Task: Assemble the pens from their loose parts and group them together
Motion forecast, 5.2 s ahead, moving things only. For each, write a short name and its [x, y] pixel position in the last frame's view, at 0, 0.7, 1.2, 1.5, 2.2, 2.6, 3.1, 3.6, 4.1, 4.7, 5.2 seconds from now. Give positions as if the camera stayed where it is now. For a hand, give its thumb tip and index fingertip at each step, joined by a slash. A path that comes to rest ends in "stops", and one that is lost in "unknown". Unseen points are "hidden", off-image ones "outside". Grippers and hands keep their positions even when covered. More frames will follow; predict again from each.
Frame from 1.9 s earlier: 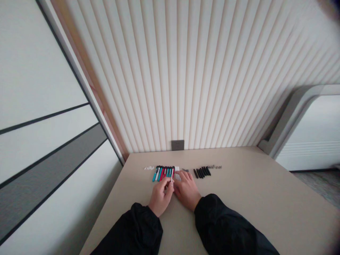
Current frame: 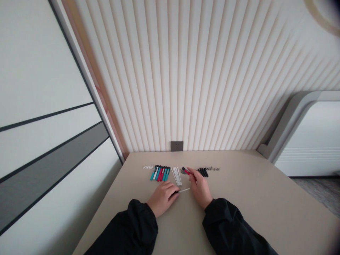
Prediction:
red pen barrel: [187, 171] [187, 175] [187, 174] [187, 174] [193, 168] [190, 173] [186, 175] [185, 174] [199, 164] [192, 175] [190, 176]
black pen grip with refill: [177, 192] [178, 196] [178, 195] [178, 195] [178, 195] [178, 195] [178, 195] [178, 195] [178, 194] [170, 176] [171, 177]
left hand: [179, 194]/[181, 193] [179, 196]/[181, 193] [142, 168]/[144, 166] [145, 168]/[145, 168] [181, 182]/[183, 180] [179, 181]/[181, 180] [177, 180]/[176, 179] [174, 180]/[177, 171] [180, 197]/[179, 195] [170, 177]/[171, 178] [171, 178]/[172, 178]
right hand: [192, 175]/[187, 169] [190, 177]/[185, 173] [190, 177]/[185, 172] [190, 176]/[185, 172] [193, 172]/[191, 167] [193, 172]/[192, 171] [189, 176]/[190, 171] [189, 175]/[185, 177] [203, 165]/[196, 171] [195, 176]/[194, 174] [193, 178]/[192, 176]

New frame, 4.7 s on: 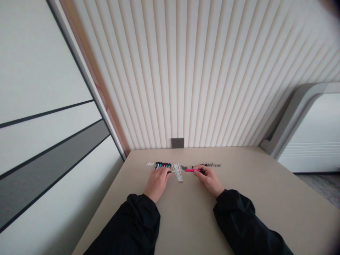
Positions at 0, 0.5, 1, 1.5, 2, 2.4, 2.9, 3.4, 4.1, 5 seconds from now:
red pen barrel: [192, 171] [191, 172] [188, 175] [186, 179] [187, 179] [187, 178] [187, 176] stops
black pen grip with refill: [170, 172] [171, 173] [175, 176] [175, 180] [175, 177] [178, 177] stops
left hand: [170, 174]/[171, 174] [171, 174]/[172, 174] [176, 179]/[177, 178] [179, 183]/[178, 180] [178, 179]/[178, 177] [175, 176]/[176, 180] [177, 177]/[177, 173] [175, 176]/[176, 177] [176, 176]/[177, 174] [175, 175]/[176, 179]
right hand: [195, 172]/[194, 170] [193, 174]/[192, 172] [190, 178]/[189, 175] [189, 180]/[188, 180] [190, 176]/[191, 185] [191, 175]/[194, 185] [192, 173]/[194, 183] [192, 173]/[194, 182] [193, 172]/[193, 180] [192, 174]/[190, 173]

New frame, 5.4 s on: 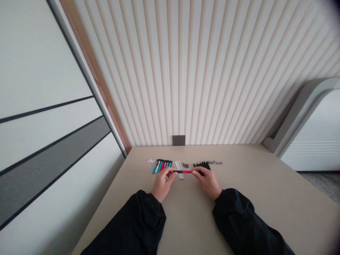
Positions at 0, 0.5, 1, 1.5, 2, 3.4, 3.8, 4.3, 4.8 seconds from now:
red pen barrel: [188, 172] [185, 174] [182, 176] [180, 177] [175, 180] [175, 177] [177, 177] stops
black pen grip with refill: [178, 171] [176, 170] [172, 169] [168, 166] [169, 161] [182, 169] [185, 172] stops
left hand: [177, 173]/[177, 172] [174, 170]/[176, 169] [172, 168]/[174, 168] [175, 170]/[175, 166] [174, 169]/[177, 167] [182, 176]/[184, 175] [180, 177]/[184, 172] stops
right hand: [192, 171]/[191, 172] [189, 177]/[187, 176] [185, 182]/[182, 179] [184, 184]/[182, 185] [191, 175]/[187, 175] [209, 159]/[206, 159] [196, 169]/[194, 168] [194, 171]/[192, 170] [193, 172]/[192, 173]

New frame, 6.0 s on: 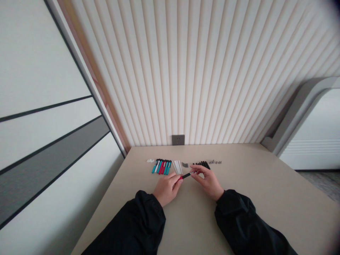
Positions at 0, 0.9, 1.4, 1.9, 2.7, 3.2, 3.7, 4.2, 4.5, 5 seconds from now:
right hand: [193, 174]/[190, 167] [191, 176]/[189, 174] [191, 176]/[189, 175] [194, 172]/[191, 170] [193, 174]/[192, 178] [194, 173]/[190, 172] [193, 174]/[196, 183] [192, 175]/[195, 184] [193, 175]/[196, 186] [192, 177]/[193, 184]

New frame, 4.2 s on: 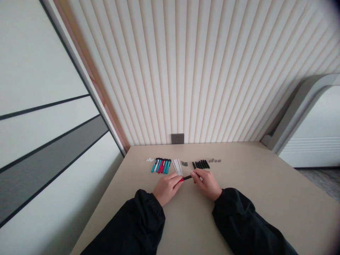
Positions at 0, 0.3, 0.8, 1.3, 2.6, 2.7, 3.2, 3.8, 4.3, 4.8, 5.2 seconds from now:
red pen barrel: [182, 180] [182, 180] [180, 179] [179, 178] [175, 172] [175, 172] [178, 177] stops
black pen grip with refill: [188, 177] [188, 178] [186, 177] [185, 178] [180, 187] [180, 187] [182, 194] [181, 196] [180, 196] [183, 195] [186, 195]
left hand: [182, 182]/[184, 180] [183, 182]/[184, 181] [181, 181]/[183, 180] [179, 179]/[181, 177] [177, 173]/[172, 159] [177, 172]/[172, 160] [179, 175]/[175, 159] [182, 178]/[178, 162] [183, 178]/[181, 165] [180, 176]/[177, 163] [177, 174]/[176, 165]
right hand: [192, 174]/[195, 183] [192, 173]/[196, 185] [192, 176]/[192, 183] [190, 177]/[194, 189] [182, 197]/[187, 200] [182, 197]/[187, 200] [185, 180]/[183, 183] [182, 188]/[181, 190] [183, 188]/[184, 193] [182, 191]/[182, 193] [183, 191]/[185, 193]

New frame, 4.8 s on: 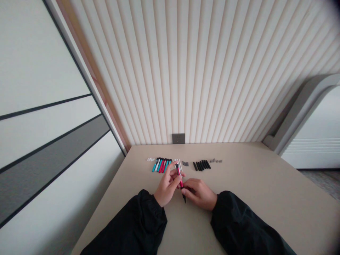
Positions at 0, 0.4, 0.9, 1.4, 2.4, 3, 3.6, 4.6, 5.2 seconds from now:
red pen barrel: [180, 177] [180, 177] [180, 177] [180, 178] [180, 174] [181, 175] [181, 174] [246, 152] [246, 146]
black pen grip with refill: [184, 196] [187, 196] hidden hidden [191, 185] hidden hidden [252, 158] hidden
left hand: [181, 176]/[178, 163] [178, 174]/[177, 165] [177, 172]/[177, 166] [178, 172]/[178, 166] [175, 171]/[176, 167] [176, 171]/[179, 169] [178, 172]/[180, 169] [186, 181]/[189, 181] [185, 183]/[189, 183]
right hand: [182, 191]/[183, 193] [184, 191]/[186, 194] [184, 190]/[187, 194] [185, 191]/[189, 195] [187, 185]/[184, 185] [188, 182]/[188, 185] [188, 182]/[187, 190] [249, 157]/[248, 156] [250, 149]/[250, 149]

